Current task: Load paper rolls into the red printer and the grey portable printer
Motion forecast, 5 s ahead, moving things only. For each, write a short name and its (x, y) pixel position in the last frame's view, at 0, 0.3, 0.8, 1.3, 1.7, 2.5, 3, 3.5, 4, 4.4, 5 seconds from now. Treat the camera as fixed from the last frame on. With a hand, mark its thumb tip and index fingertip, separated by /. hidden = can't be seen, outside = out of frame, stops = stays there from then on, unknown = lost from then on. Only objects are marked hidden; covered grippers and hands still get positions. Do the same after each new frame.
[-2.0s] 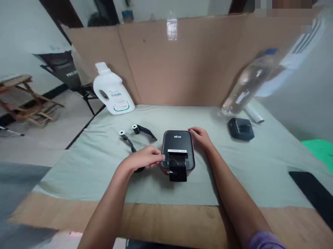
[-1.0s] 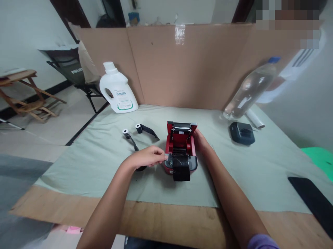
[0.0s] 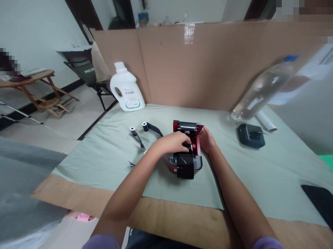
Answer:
red printer with black lid: (189, 149) (185, 148) (184, 148) (184, 148) (185, 147) (184, 140) (184, 140) (184, 140) (184, 140) (184, 140) (186, 149)
paper roll with long glossy black tail: (185, 154) (146, 136) (109, 152) (119, 154) stops
paper roll with short matte black tail: (147, 127) (147, 127) (147, 127) (147, 127) (147, 127) (148, 124) (182, 160) (187, 164) (186, 159) (186, 160) (189, 172)
left hand: (187, 150)/(191, 150) (145, 131)/(148, 123) (111, 151)/(107, 151) (121, 154)/(119, 149) (130, 131)/(127, 126) (148, 124)/(142, 119) (180, 153)/(180, 149) (178, 171)/(188, 170) (187, 174)/(190, 170) (186, 174)/(190, 171) (185, 180)/(189, 179)
right hand: (202, 126)/(195, 128) (202, 125)/(195, 127) (201, 126)/(195, 128) (200, 126)/(195, 128) (199, 127)/(195, 128) (204, 124)/(201, 125) (190, 149)/(183, 148) (192, 149)/(184, 146) (189, 147)/(184, 144) (208, 132)/(205, 132) (201, 147)/(202, 138)

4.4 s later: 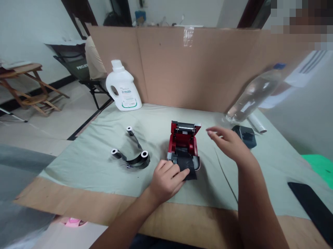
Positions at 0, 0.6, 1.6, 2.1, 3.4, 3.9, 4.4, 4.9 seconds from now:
red printer with black lid: (184, 146) (184, 150) (183, 149) (183, 149) (127, 111) stops
grey portable printer: (246, 136) (246, 136) (246, 136) (246, 136) (246, 136) (246, 136) (240, 136) (195, 137)
paper roll with short matte black tail: (184, 160) (186, 172) (185, 165) (185, 165) hidden hidden hidden hidden
left hand: (184, 174)/(189, 171) (183, 180)/(187, 179) (174, 147)/(170, 143) (172, 149)/(169, 144) (117, 111)/(120, 107) (111, 104)/(108, 99) (182, 183)/(188, 169) (180, 187)/(186, 171)
right hand: (206, 133)/(202, 133) (198, 148)/(199, 139) (196, 151)/(196, 139) (198, 153)/(196, 142) (128, 119)/(131, 106) (151, 124)/(153, 113) (236, 133)/(252, 128) (191, 140)/(205, 124)

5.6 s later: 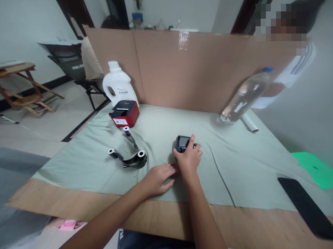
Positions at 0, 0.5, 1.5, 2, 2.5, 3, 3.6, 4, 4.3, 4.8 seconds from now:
grey portable printer: (183, 145) (184, 149) (184, 152) stops
left hand: (173, 181)/(180, 171) (173, 153)/(175, 144) (172, 156)/(178, 145) (171, 159)/(178, 148) (169, 155)/(177, 148) (169, 154)/(176, 152) (172, 152)/(173, 157) (171, 150)/(178, 144) (172, 146)/(176, 136) (179, 143)/(182, 141)
right hand: (177, 148)/(193, 135) (183, 162)/(193, 141) (180, 164)/(191, 143) stops

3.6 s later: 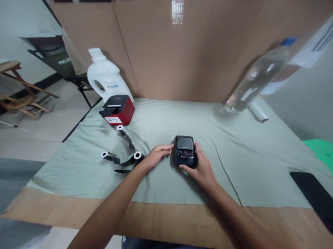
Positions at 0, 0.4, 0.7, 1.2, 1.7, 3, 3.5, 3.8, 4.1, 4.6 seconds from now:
paper roll with long glossy black tail: (108, 156) (108, 156) (108, 156) (108, 156) (108, 156) (108, 156) (105, 155) (135, 157) (184, 151) (185, 149)
small black paper roll with dark core: hidden hidden (184, 145) (185, 145) (186, 144) hidden (108, 143) stops
left hand: (171, 151)/(172, 157) (171, 149)/(177, 142) (172, 144)/(175, 132) (179, 140)/(182, 138) (183, 143)/(183, 140) unknown
right hand: (181, 163)/(194, 141) (181, 164)/(194, 140) (181, 164)/(194, 140) (180, 165)/(194, 141) (180, 165)/(192, 141) (181, 163)/(191, 141) (180, 163)/(191, 141) (183, 163)/(192, 142) (199, 162)/(191, 156) (193, 161)/(194, 150)

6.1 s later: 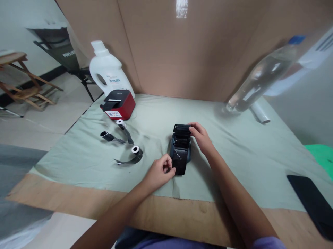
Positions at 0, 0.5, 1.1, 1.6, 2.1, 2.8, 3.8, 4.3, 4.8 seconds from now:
red printer with black lid: (119, 105) (119, 105) (119, 105) (119, 105) (119, 105) (119, 105) (127, 99) (181, 137) (180, 145)
grey portable printer: (181, 144) (180, 147) (180, 148) (195, 138) (254, 132) stops
paper roll with long glossy black tail: (180, 152) (180, 162) (181, 163) hidden hidden hidden (266, 137) stops
paper roll with short matte black tail: hidden hidden hidden hidden hidden hidden (123, 105) (180, 140) (181, 161)
left hand: (175, 169)/(170, 168) (175, 172)/(172, 170) (175, 172)/(172, 171) (178, 178)/(179, 172) (173, 184)/(181, 167) (134, 159)/(141, 161) unknown
right hand: (189, 127)/(187, 127) (184, 143)/(183, 143) (180, 144)/(180, 134) (190, 146)/(194, 128) (248, 132)/(256, 121) (232, 128)/(248, 110) (130, 113)/(140, 96) (181, 155)/(192, 133) (181, 165)/(188, 144)

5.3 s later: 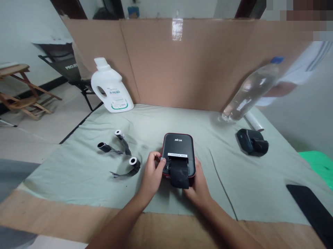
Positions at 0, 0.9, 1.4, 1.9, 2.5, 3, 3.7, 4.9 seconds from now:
red printer with black lid: (178, 156) (178, 157) (178, 156) (177, 156) (178, 154) (177, 146) (177, 143) (180, 153)
paper roll with short matte black tail: (179, 173) (179, 173) (179, 173) (179, 173) (179, 173) (179, 168) (177, 162) (119, 120)
left hand: (163, 158)/(162, 157) (164, 159)/(156, 168) (164, 159)/(155, 166) (164, 159)/(155, 166) (167, 176)/(176, 173) (168, 175)/(175, 174) (161, 179)/(166, 174) (122, 122)/(120, 119)
right hand: (179, 178)/(192, 154) (179, 179)/(196, 155) (181, 177)/(193, 155) (181, 177)/(193, 155) (202, 163)/(197, 142) (184, 152)/(178, 152) (179, 158)/(171, 154) (113, 233)/(101, 217)

